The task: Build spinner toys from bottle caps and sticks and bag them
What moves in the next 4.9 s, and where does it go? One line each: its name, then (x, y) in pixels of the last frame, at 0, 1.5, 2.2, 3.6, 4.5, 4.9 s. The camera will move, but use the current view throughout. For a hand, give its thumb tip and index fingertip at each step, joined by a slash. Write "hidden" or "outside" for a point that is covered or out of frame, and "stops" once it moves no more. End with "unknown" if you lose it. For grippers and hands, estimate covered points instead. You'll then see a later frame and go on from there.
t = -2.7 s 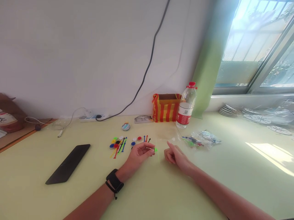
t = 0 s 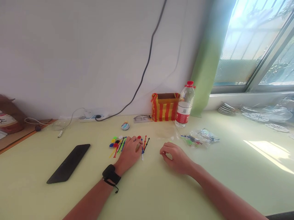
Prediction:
blue cap: hidden (147, 151) (153, 148) (156, 152) (154, 148) (156, 152)
blue stick: (143, 149) (154, 147) (153, 146) (157, 153) (156, 149) (158, 153)
left hand: (141, 144)/(143, 147) (151, 151)/(157, 147) (158, 153)/(156, 147) (156, 152)/(156, 147) (155, 151)/(154, 146) (159, 156)/(157, 152)
right hand: (167, 155)/(163, 158) (159, 146)/(158, 148) (158, 150)/(158, 149) (161, 147)/(161, 141) (158, 148)/(162, 155) (158, 150)/(162, 157)

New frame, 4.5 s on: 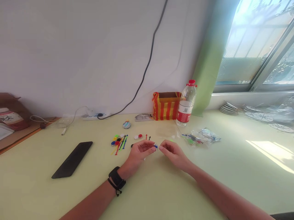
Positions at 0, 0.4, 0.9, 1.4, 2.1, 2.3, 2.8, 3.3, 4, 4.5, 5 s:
blue cap: (155, 147) (157, 150) (160, 152) (172, 150) hidden hidden hidden hidden (180, 149) stops
blue stick: (157, 147) (159, 151) (161, 153) (170, 149) hidden hidden hidden (178, 147) stops
yellow stick: hidden hidden hidden (140, 155) (140, 155) (140, 152) (139, 146) (140, 145) (143, 144) (163, 159) (161, 147)
left hand: (156, 149)/(155, 145) (159, 155)/(158, 150) (158, 157)/(159, 151) (138, 138)/(140, 138) (143, 149)/(143, 148) (144, 149)/(143, 148) (140, 146)/(142, 147) (139, 144)/(141, 145) (142, 142)/(145, 143) (155, 151)/(159, 152) unknown
right hand: (159, 147)/(163, 153) (159, 149)/(163, 155) (162, 152)/(167, 156) (172, 150)/(165, 144) (179, 149)/(170, 144) (176, 147)/(169, 143) (166, 152)/(163, 152) (165, 154)/(162, 156) (163, 158)/(158, 156) (156, 150)/(153, 149) (159, 147)/(157, 149)

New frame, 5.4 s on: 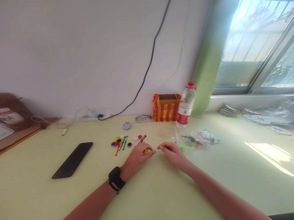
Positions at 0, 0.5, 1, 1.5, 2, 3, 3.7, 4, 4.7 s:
yellow cap: (147, 151) (153, 150) (153, 148) (152, 150) (154, 148) (154, 148) (158, 151) hidden hidden
yellow stick: (157, 150) (152, 152) (151, 151) (150, 151) (155, 151) (155, 150) (161, 157) (168, 155) (172, 148)
left hand: (155, 151)/(153, 153) (160, 158)/(160, 148) (157, 152)/(158, 145) (157, 152)/(159, 150) (155, 148)/(155, 146) (155, 147)/(155, 146) (157, 154)/(157, 151) (143, 143)/(144, 139) (133, 140)/(137, 140)
right hand: (160, 147)/(159, 151) (163, 145)/(161, 147) (159, 147)/(158, 151) (159, 149)/(158, 152) (161, 146)/(159, 142) (157, 152)/(160, 155) (160, 156)/(165, 159) (167, 156)/(169, 155) (176, 150)/(172, 148)

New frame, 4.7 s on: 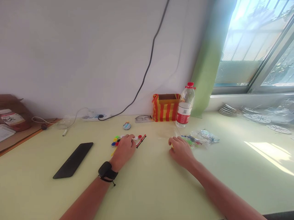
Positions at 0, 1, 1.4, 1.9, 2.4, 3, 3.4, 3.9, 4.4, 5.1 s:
black cap: hidden hidden (145, 154) (150, 153) (150, 152) (148, 152) (151, 153) (147, 149) (154, 154) (152, 152)
black stick: (142, 142) (143, 139) (151, 153) (154, 152) (151, 152) (153, 152) (156, 153) (154, 161) (157, 154) (154, 152)
left hand: (133, 140)/(137, 139) (140, 145)/(144, 145) (149, 153)/(150, 156) (153, 154)/(155, 157) (152, 153)/(156, 152) (150, 152)/(152, 155) (155, 154)/(157, 157) (154, 150)/(154, 153) (157, 153)/(159, 154) (157, 155)/(160, 151)
right hand: (176, 150)/(172, 148) (161, 162)/(159, 165) (160, 163)/(160, 164) (162, 155)/(156, 149) (161, 158)/(154, 153) (161, 158)/(155, 151) (162, 156)/(158, 159) (163, 158)/(160, 161) (161, 155)/(158, 159) (161, 154)/(160, 157)

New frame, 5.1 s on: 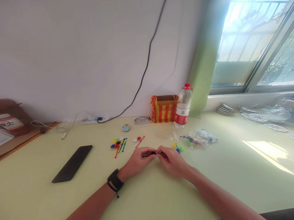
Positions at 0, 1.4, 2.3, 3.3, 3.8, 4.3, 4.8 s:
left hand: (156, 156)/(159, 153) (156, 156)/(157, 155) (154, 151)/(154, 149) stops
right hand: (160, 156)/(159, 158) (161, 153)/(160, 156) (162, 148)/(167, 160) (159, 151)/(158, 148) (157, 155)/(157, 156) (157, 154)/(155, 146) (159, 148)/(167, 161)

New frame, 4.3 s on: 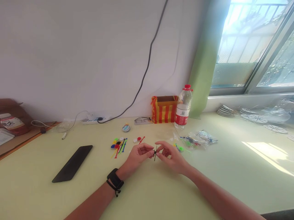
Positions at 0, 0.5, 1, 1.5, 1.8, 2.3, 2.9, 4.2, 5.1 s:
right hand: (157, 154)/(155, 147) (160, 149)/(167, 161) (158, 154)/(155, 146) (157, 154)/(160, 154) (157, 155)/(155, 145) (157, 154)/(163, 156) (158, 154)/(157, 144) (157, 152)/(159, 152) (156, 153)/(158, 154)

